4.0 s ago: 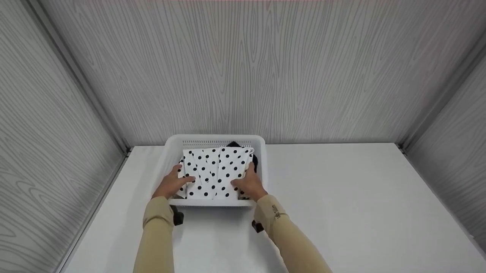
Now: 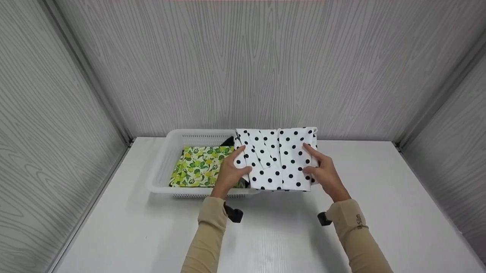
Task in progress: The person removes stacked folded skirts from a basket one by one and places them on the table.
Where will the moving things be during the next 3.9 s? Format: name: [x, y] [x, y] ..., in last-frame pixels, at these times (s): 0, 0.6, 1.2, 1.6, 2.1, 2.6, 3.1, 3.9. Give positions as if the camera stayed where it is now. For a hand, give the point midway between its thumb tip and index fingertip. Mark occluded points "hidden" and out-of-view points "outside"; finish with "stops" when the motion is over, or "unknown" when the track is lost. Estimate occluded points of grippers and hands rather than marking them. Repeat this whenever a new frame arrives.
white skirt with black polka dots: [277, 159] [293, 157] [302, 158] [307, 159] [311, 169] [311, 172] [315, 171] [315, 169]
left hand: [245, 153] [262, 154] [273, 155] [280, 158] [286, 169] [281, 175] [282, 175] [290, 171]
right hand: [301, 154] [317, 153] [326, 154] [330, 156] [332, 165] [338, 169] [348, 176] [346, 171]

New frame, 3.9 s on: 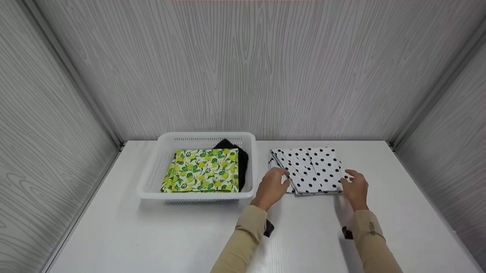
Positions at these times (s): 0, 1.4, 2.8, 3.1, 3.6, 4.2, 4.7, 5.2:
left hand: [284, 173] [197, 173] [181, 169] [178, 168] [177, 166] [176, 161] [177, 167] [179, 167]
right hand: [341, 172] [290, 159] [243, 154] [235, 157] [224, 163] [224, 165] stops

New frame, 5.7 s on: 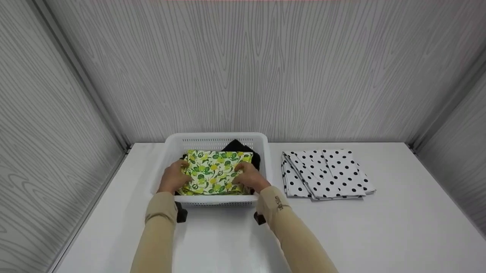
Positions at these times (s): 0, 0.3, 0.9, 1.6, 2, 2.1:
green and yellow lemon-print skirt: [217, 172] [217, 172] [217, 171] [221, 165] [226, 160] [228, 160]
left hand: [188, 167] [186, 168] [192, 167] [193, 159] [195, 155] [196, 155]
right hand: [230, 172] [229, 170] [232, 163] [240, 155] [245, 150] [246, 150]

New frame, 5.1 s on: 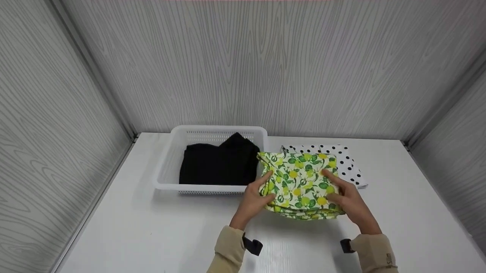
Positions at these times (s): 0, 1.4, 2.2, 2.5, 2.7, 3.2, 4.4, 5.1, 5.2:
green and yellow lemon-print skirt: [301, 184] [311, 219] [310, 223] stops
left hand: [271, 178] [281, 213] [261, 208] [242, 189] [227, 180] [207, 170] [189, 153] [190, 156] [191, 157]
right hand: [321, 178] [331, 214] [340, 207] [329, 191] [315, 180] [284, 163] [246, 150] [240, 156] [239, 157]

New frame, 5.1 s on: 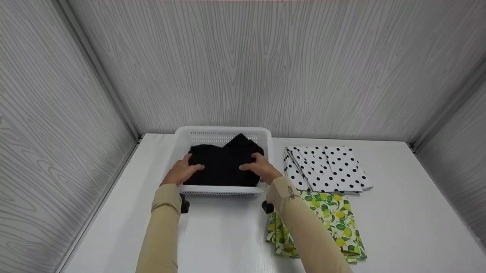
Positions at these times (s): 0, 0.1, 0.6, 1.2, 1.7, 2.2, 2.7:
right hand: [244, 157] [243, 157] [245, 162] [246, 164] [238, 166] [239, 159] [235, 159]

